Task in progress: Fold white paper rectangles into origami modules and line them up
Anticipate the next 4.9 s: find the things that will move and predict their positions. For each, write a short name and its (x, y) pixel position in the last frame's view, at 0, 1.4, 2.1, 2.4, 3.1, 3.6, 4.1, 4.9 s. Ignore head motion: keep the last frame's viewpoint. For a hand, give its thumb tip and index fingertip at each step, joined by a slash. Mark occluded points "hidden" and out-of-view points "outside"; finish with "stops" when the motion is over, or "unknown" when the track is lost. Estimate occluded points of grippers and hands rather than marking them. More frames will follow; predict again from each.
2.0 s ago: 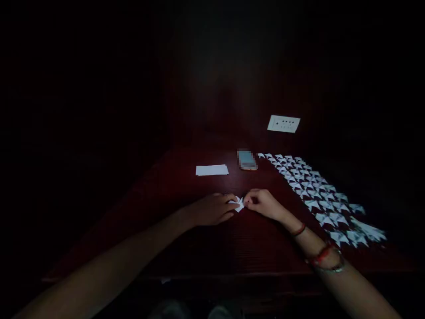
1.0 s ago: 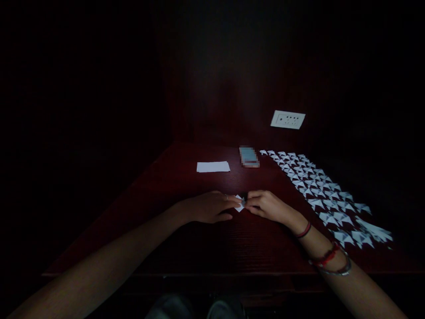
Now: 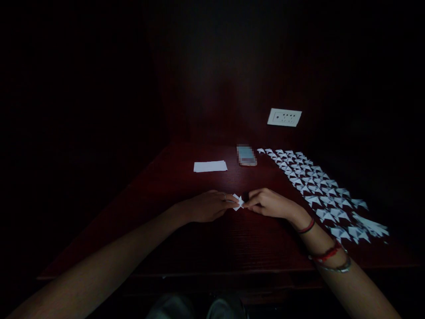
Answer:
left hand: (226, 210)/(242, 207) (223, 208)/(241, 206) (231, 206)/(239, 200) (231, 207)/(239, 200) (231, 195)/(236, 185) (233, 208)/(239, 204) (228, 203)/(238, 201) (228, 207)/(241, 203)
right hand: (251, 208)/(242, 210) (253, 206)/(242, 208) (246, 210)/(238, 205) (246, 211)/(238, 206) (244, 195)/(246, 200) (248, 199)/(249, 199) (249, 203)/(243, 200) (246, 207)/(240, 204)

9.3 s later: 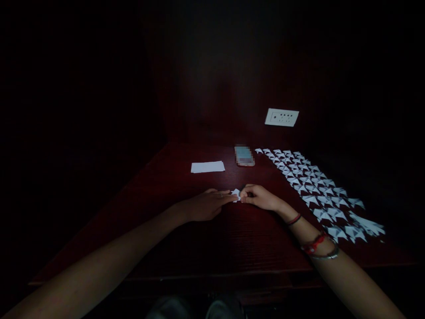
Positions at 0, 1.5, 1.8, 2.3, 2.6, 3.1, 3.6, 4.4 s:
left hand: (220, 207)/(238, 199) (224, 207)/(240, 200) (224, 210)/(239, 200) (229, 207)/(240, 202) (227, 207)/(239, 201) stops
right hand: (242, 201)/(241, 202) (241, 196)/(240, 197) (245, 200)/(240, 203) (252, 201)/(240, 203) (252, 204)/(242, 205) (248, 203)/(240, 199) stops

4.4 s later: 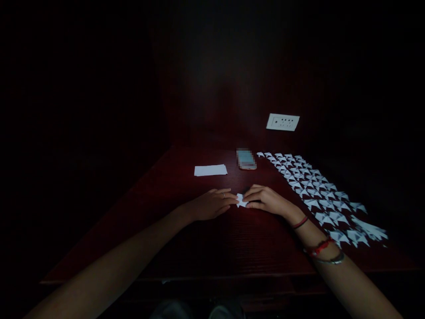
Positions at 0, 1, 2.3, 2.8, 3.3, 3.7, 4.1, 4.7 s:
right hand: (248, 208)/(242, 204) (245, 200)/(243, 203) (250, 205)/(238, 205) (253, 201)/(245, 205) (241, 196)/(238, 190) (242, 199)/(237, 199) (243, 200)/(238, 204) (248, 201)/(242, 206)

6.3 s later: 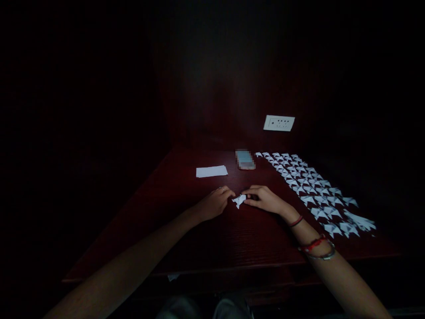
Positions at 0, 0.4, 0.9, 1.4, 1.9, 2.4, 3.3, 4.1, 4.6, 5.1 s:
white folded origami module: (239, 201) (239, 195) (237, 192) (242, 194) (246, 194) (264, 165) hidden (260, 158) stops
left hand: (226, 199)/(236, 197) (224, 197)/(235, 194) (222, 192)/(229, 192) (219, 189)/(225, 189) (219, 189)/(226, 189) (236, 180)/(244, 175) (250, 162)/(250, 154) (244, 169)/(247, 161) (202, 178)/(202, 170) (200, 175)/(200, 168)
right hand: (247, 201)/(242, 195) (242, 188)/(234, 188) (239, 198)/(237, 182) (246, 199)/(242, 188) (252, 200)/(247, 190) (269, 168)/(264, 164) unknown

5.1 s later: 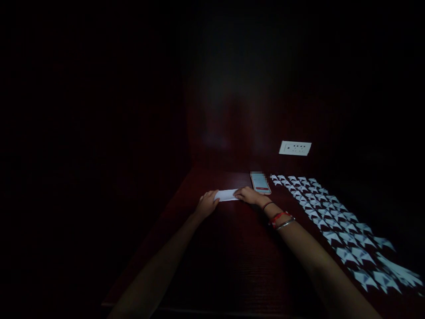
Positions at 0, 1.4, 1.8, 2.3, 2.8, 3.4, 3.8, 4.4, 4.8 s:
single white paper rectangle: hidden (258, 199) (265, 221) (258, 217) (258, 217) (258, 217) (258, 217) (263, 220) (266, 218)
left hand: (219, 199)/(219, 191) (226, 203)/(229, 193) (226, 204)/(227, 197) (216, 197)/(212, 188) (215, 197)/(208, 183) (216, 192)/(221, 187) (213, 193)/(216, 185) (217, 197)/(217, 187) (252, 226)/(257, 217)
right hand: (237, 198)/(235, 199) (266, 197)/(262, 196) (262, 212)/(258, 207) (234, 181)/(234, 181) (230, 180)/(230, 178) (242, 191)/(240, 190) (239, 189)/(239, 189) (269, 227)/(262, 215) unknown

